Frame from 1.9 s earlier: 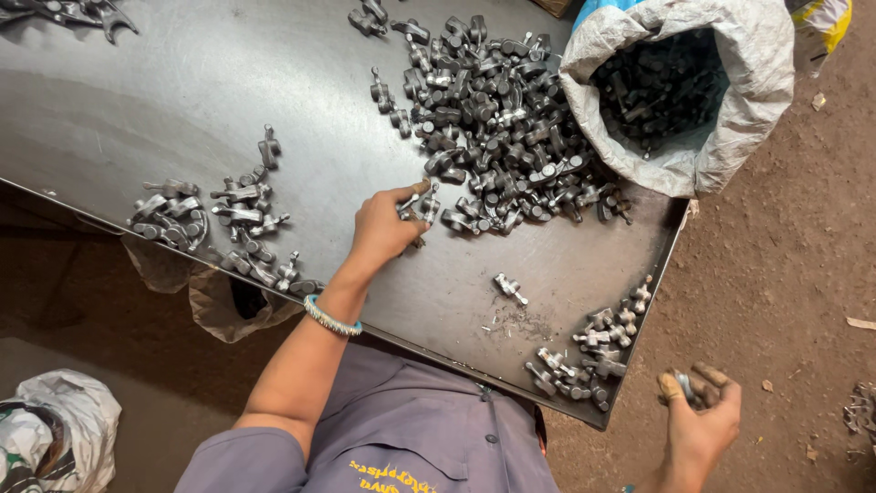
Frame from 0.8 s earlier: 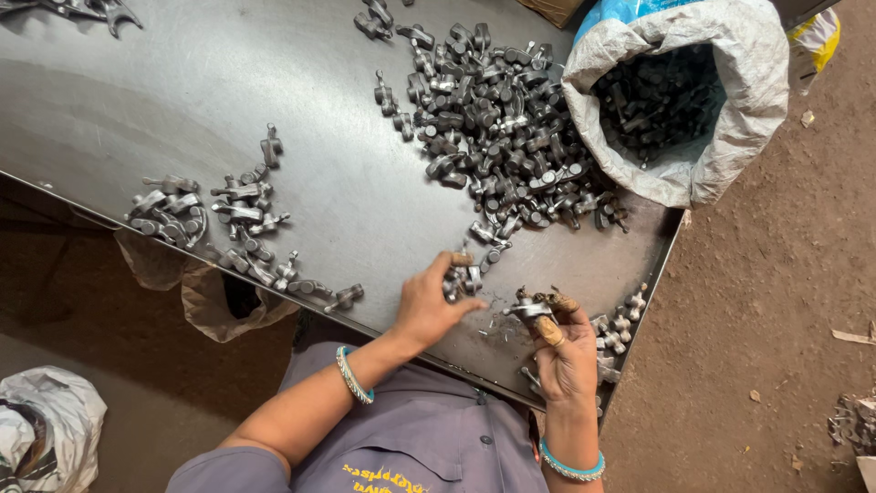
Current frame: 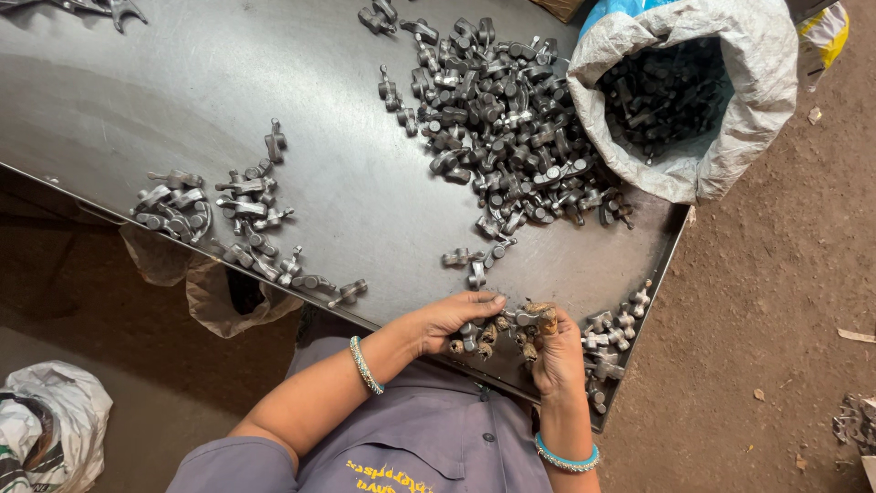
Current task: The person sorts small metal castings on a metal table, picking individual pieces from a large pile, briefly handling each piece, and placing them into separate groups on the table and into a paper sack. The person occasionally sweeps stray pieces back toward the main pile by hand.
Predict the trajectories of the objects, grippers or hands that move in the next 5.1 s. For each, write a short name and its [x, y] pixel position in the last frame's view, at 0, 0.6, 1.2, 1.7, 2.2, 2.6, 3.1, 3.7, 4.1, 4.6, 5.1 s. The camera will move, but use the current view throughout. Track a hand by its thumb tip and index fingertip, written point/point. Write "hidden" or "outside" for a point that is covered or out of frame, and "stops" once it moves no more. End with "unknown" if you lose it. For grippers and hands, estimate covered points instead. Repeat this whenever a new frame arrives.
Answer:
small metal casting: [523, 318] [509, 298] [501, 305] [507, 273] [513, 301] [526, 309] [674, 379] hidden hidden hidden hidden
handful of metal castings: [474, 336] [468, 318] [470, 315] [424, 258] [435, 264] [450, 277] [540, 214] hidden hidden hidden hidden
small metal casting: [460, 257] [460, 257] [460, 257] [460, 257] [464, 257] [481, 270] [485, 277] stops
small metal casting: [476, 274] [476, 274] [476, 274] [476, 274] [476, 274] [476, 274] [476, 274] [476, 274] [476, 274] [495, 305] [531, 320]
left hand: [500, 299]/[507, 309] [489, 285]/[493, 291] [484, 274]/[496, 292] [442, 279]/[448, 250] [443, 284]/[445, 253] [458, 299]/[457, 266] [548, 246]/[564, 216] [553, 182]/[565, 139] [471, 237]/[504, 218] [469, 244]/[494, 219] [475, 240]/[497, 206]
right hand: [545, 317]/[533, 311] [532, 289]/[527, 294] [524, 303]/[524, 297] [497, 291]/[500, 266] [494, 313]/[525, 297] [516, 319]/[544, 311] [653, 368]/[676, 384] [615, 375]/[639, 384] [571, 316]/[590, 305] [497, 319]/[518, 303] [548, 331]/[535, 312]

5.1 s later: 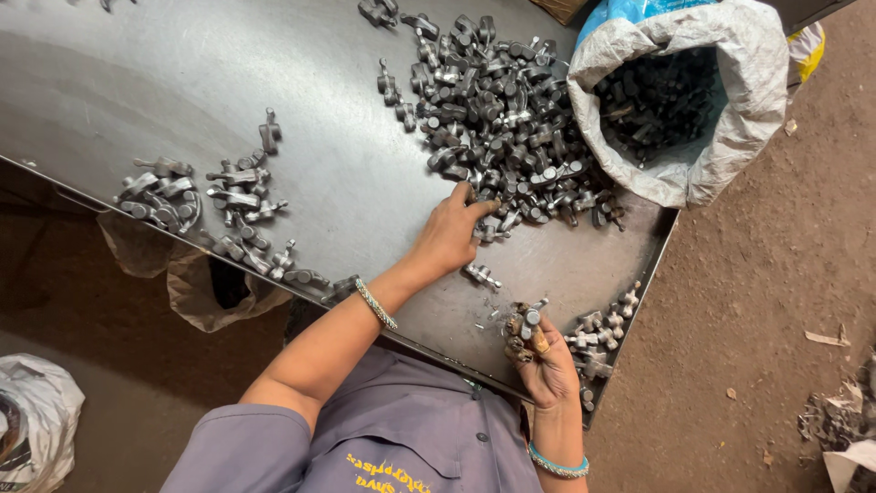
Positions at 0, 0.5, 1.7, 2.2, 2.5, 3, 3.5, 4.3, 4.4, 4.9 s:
small metal casting: [480, 275] [485, 278] [459, 331] [459, 328] [478, 283] hidden hidden hidden hidden hidden
small metal casting: [530, 319] [527, 298] [509, 315] [512, 314] [583, 336] hidden hidden hidden hidden hidden
small metal casting: hidden [508, 261] [506, 262] [506, 262] [506, 262] [506, 262] [512, 281] [514, 316] [513, 315] [483, 291]
small metal casting: hidden hidden [495, 245] [495, 245] [495, 245] [495, 245] [492, 262] [474, 320] [473, 319] [444, 271]
small metal casting: hidden hidden [509, 221] [509, 221] [509, 221] [508, 220] [497, 237] [492, 258] stops
left hand: [468, 238]/[491, 205] [492, 260]/[499, 240] [494, 293]/[494, 316] [493, 289]/[492, 314] [503, 299]/[493, 286] [471, 259]/[523, 204] [467, 255]/[512, 217] [504, 295]/[505, 295] [502, 292]/[500, 296] [456, 227]/[472, 245]
right hand: [538, 330]/[525, 311] [534, 309]/[536, 288] [527, 311]/[520, 303] [531, 316]/[522, 312] [591, 338]/[596, 336] [643, 359]/[663, 366] [496, 283]/[518, 270] [530, 322]/[517, 312] [527, 319]/[514, 309] [473, 295]/[492, 280]

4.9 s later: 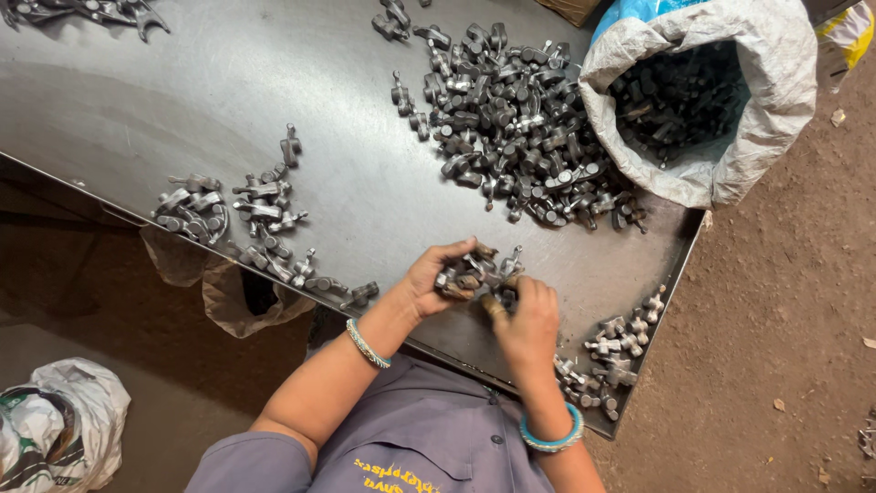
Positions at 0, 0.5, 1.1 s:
small metal casting: [501, 296] [526, 302] [530, 321]
small metal casting: [460, 277] [467, 272] [475, 330]
left hand: [472, 233]/[489, 250] [495, 285]/[494, 282] [508, 297]/[509, 323]
right hand: [491, 300]/[510, 285] [525, 314]/[542, 297] [547, 317]/[539, 309]

